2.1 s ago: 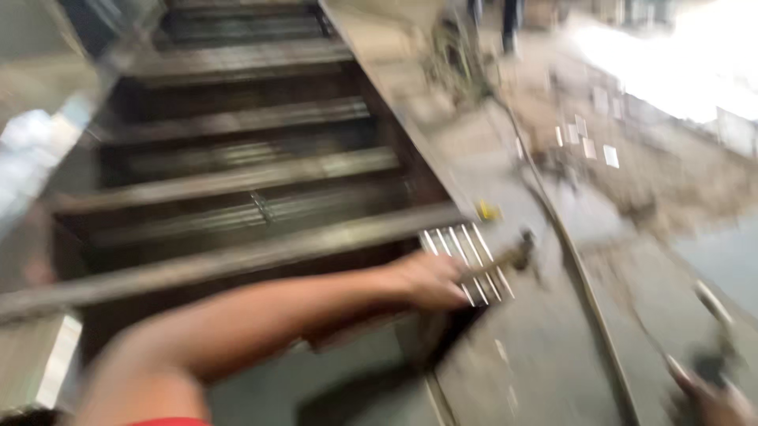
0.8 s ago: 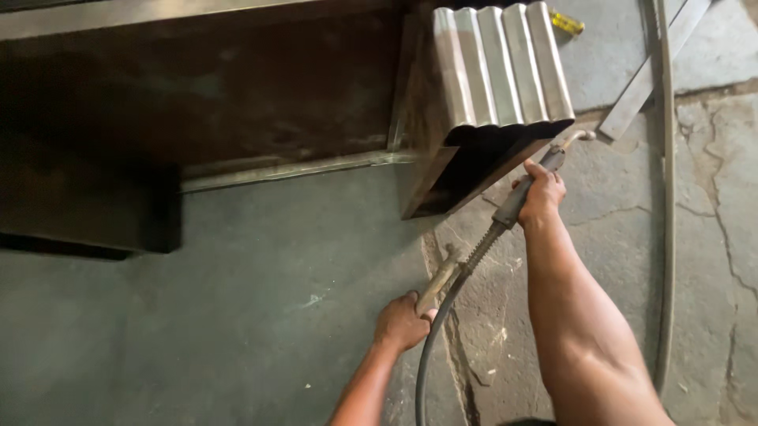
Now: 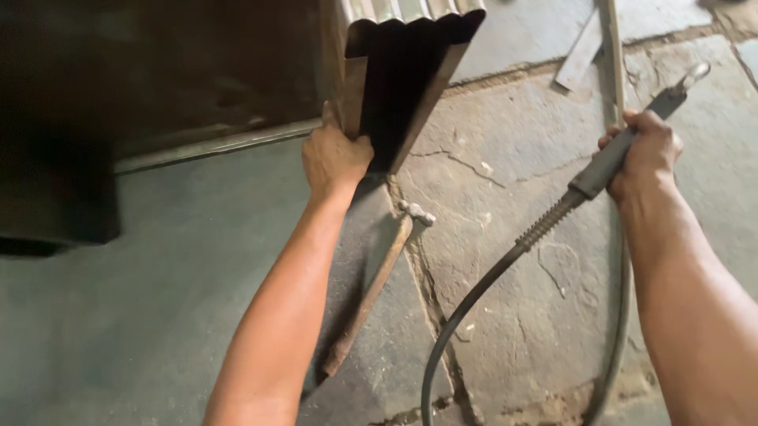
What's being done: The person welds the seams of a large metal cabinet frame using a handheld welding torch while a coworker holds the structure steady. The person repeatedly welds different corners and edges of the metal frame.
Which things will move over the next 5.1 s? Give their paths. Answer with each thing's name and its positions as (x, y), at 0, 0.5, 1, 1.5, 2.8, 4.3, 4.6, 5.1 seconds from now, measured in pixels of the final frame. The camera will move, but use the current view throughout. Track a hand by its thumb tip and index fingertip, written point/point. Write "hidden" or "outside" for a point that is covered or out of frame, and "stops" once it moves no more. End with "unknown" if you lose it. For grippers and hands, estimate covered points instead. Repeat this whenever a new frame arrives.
wooden-handled ball-peen hammer: (373, 290) (373, 290) (373, 290) (380, 271) (484, 231) (459, 237) (458, 251) (444, 240)
welding torch with cable: (634, 136) (663, 98) (728, 111) (694, 127) (730, 97) (708, 112) (662, 134) (642, 136)
left hand: (360, 139)/(323, 102) (365, 133)/(339, 114) (379, 139)/(324, 129) (392, 271)/(377, 258) (493, 226)/(478, 235) (466, 226)/(448, 234) (460, 242)/(444, 254) (451, 229)/(436, 243)
right hand: (635, 113)/(629, 118) (656, 69)/(651, 82) (721, 80)/(720, 85) (692, 84)/(683, 92) (714, 81)/(718, 72) (701, 87)/(684, 81) (651, 115)/(649, 94) (638, 112)/(627, 99)

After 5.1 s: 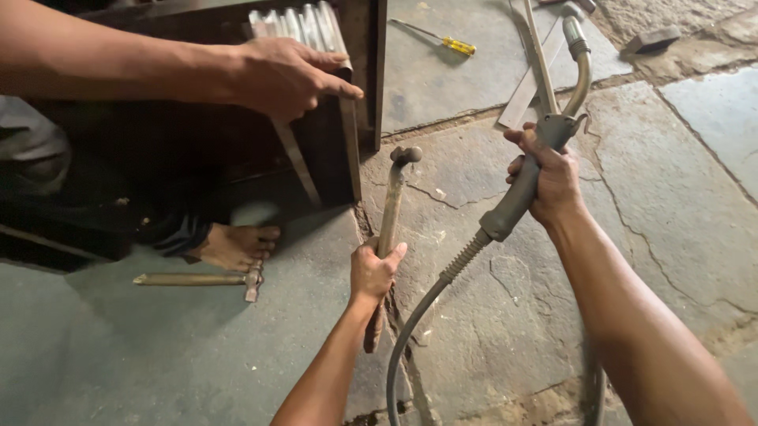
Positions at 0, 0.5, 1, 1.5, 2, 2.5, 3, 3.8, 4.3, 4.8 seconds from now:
wooden-handled ball-peen hammer: (385, 246) (392, 238) (389, 241) (380, 229) (380, 227) (385, 228) (391, 231) (390, 232) (387, 221) (383, 179)
welding torch with cable: (542, 154) (532, 158) (539, 160) (502, 148) (478, 136) (428, 133) (467, 143) (420, 126) (420, 119) (412, 119)
left hand: (403, 244)/(393, 259) (410, 237)/(401, 251) (405, 239)/(395, 254) (394, 224)/(388, 245) (391, 218)/(390, 237) (394, 211)/(395, 231) (400, 219)/(399, 235) (398, 217)/(398, 236) (396, 207)/(398, 224) (391, 164)/(390, 179)
right hand: (530, 134)/(529, 127) (518, 145)/(522, 134) (522, 147)/(526, 136) (481, 152)/(486, 129) (465, 140)/(465, 132) (430, 145)/(425, 126) (465, 157)/(462, 122) (421, 142)/(419, 122) (427, 130)/(421, 101) (419, 126)/(416, 100)

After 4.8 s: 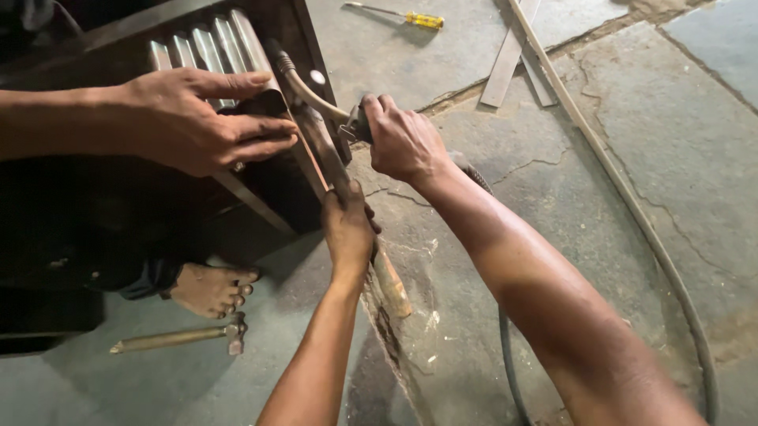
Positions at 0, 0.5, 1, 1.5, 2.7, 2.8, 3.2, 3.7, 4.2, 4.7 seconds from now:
wooden-handled ball-peen hammer: (349, 201) (348, 198) (347, 197) (348, 201) (347, 195) (347, 195) (346, 224) (351, 254) (350, 259) (383, 293)
welding torch with cable: (371, 127) (366, 132) (369, 131) (371, 139) (363, 135) (376, 135) (404, 170) (428, 215) (431, 216) (462, 235)
left hand: (354, 183)/(359, 199) (349, 178)/(353, 196) (348, 176)/(354, 195) (350, 179)/(356, 184) (349, 173)/(355, 183) (350, 177)/(355, 188) (350, 200)/(353, 221) (356, 229)/(361, 251) (354, 233)/(360, 251) (384, 267)/(383, 277)
right hand: (381, 132)/(372, 103) (380, 134)/(373, 103) (369, 138)/(370, 117) (346, 139)/(366, 124) (348, 137)/(365, 122) (369, 144)/(368, 99) (389, 184)/(395, 153) (402, 223)/(418, 208) (404, 225)/(421, 211) (433, 223)/(439, 229)

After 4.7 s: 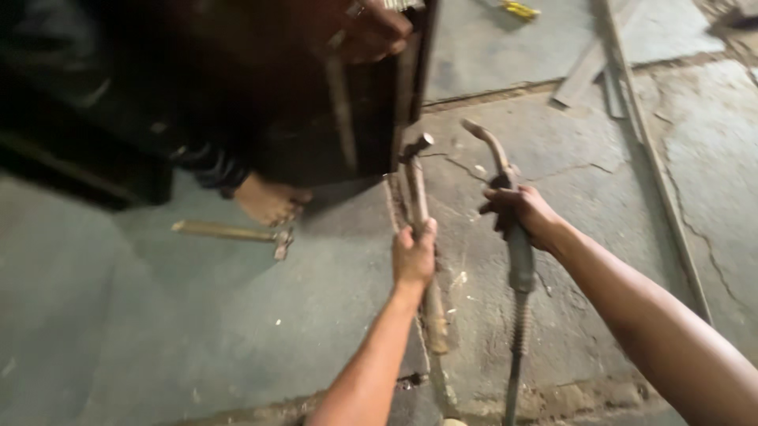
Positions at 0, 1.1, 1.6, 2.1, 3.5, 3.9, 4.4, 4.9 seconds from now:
wooden-handled ball-peen hammer: (423, 244) (391, 251) (388, 247) (387, 247) (377, 248) (384, 244) (387, 243) (394, 258)
welding torch with cable: (510, 211) (480, 287) (490, 301) (472, 275) (416, 221) (387, 227) (387, 192) (379, 229)
left hand: (433, 219)/(426, 231) (384, 223)/(395, 239) (384, 218)/(391, 231) (384, 220)/(392, 238) (384, 232)/(375, 244) (390, 239)/(385, 237) (390, 226)/(387, 237) (400, 238)/(392, 251)
right hand: (487, 192)/(488, 202) (472, 279)/(455, 273) (478, 292)/(468, 290) (459, 256)/(449, 264) (389, 227)/(416, 212) (377, 236)/(402, 211) (378, 200)/(410, 204) (344, 224)/(370, 230)

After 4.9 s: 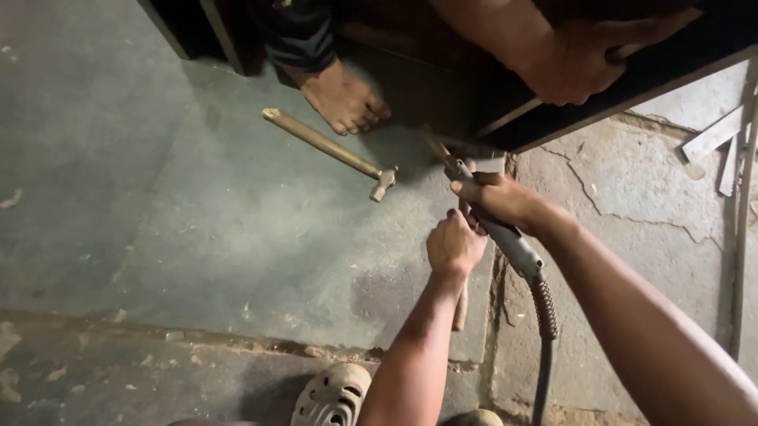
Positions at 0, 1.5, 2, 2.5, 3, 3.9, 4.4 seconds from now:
welding torch with cable: (486, 207) (494, 159) (500, 133) (507, 129) (504, 130) (506, 137) (503, 136)
right hand: (455, 187)/(467, 201) (479, 166)/(493, 167) (470, 145)/(493, 131) (468, 136)/(489, 115) (479, 136)/(493, 121) (491, 136)/(506, 122) (490, 136)/(506, 120)

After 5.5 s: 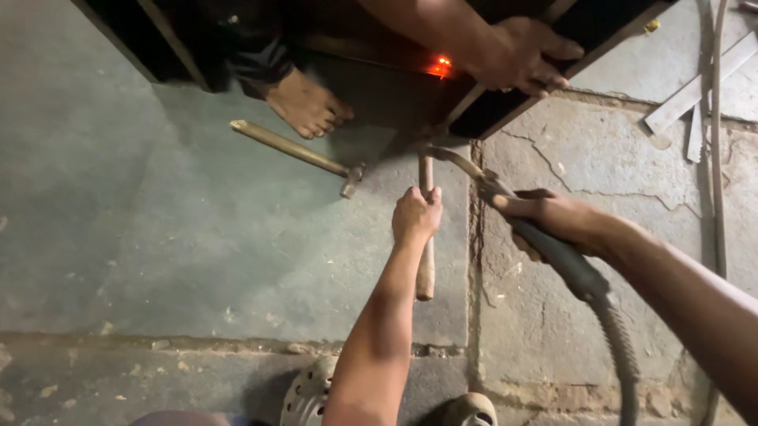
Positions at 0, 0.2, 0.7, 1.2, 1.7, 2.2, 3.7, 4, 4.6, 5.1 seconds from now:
wooden-handled ball-peen hammer: (426, 215) (430, 212) (420, 193) (392, 171) (402, 178) (403, 176) (467, 87) (472, 60) (478, 55) (480, 47)
welding torch with cable: (527, 222) (554, 235) (524, 225) (476, 133) (460, 109) (458, 102) (527, 72) (525, 84) (528, 57) (529, 59)
left hand: (439, 185)/(425, 196) (444, 185)/(429, 195) (433, 167)/(424, 185) (405, 142)/(395, 161) (418, 166)/(397, 177) (423, 155)/(402, 173) (469, 97)/(461, 98) (475, 68)/(466, 67) (484, 58)/(472, 57) (484, 54)/(474, 55)
right hand: (494, 202)/(511, 230) (522, 223)/(535, 244) (505, 230)/(501, 208) (457, 125)/(471, 110) (448, 99)/(464, 87) (444, 92)/(455, 78) (516, 51)/(496, 48) (516, 56)/(504, 54) stops

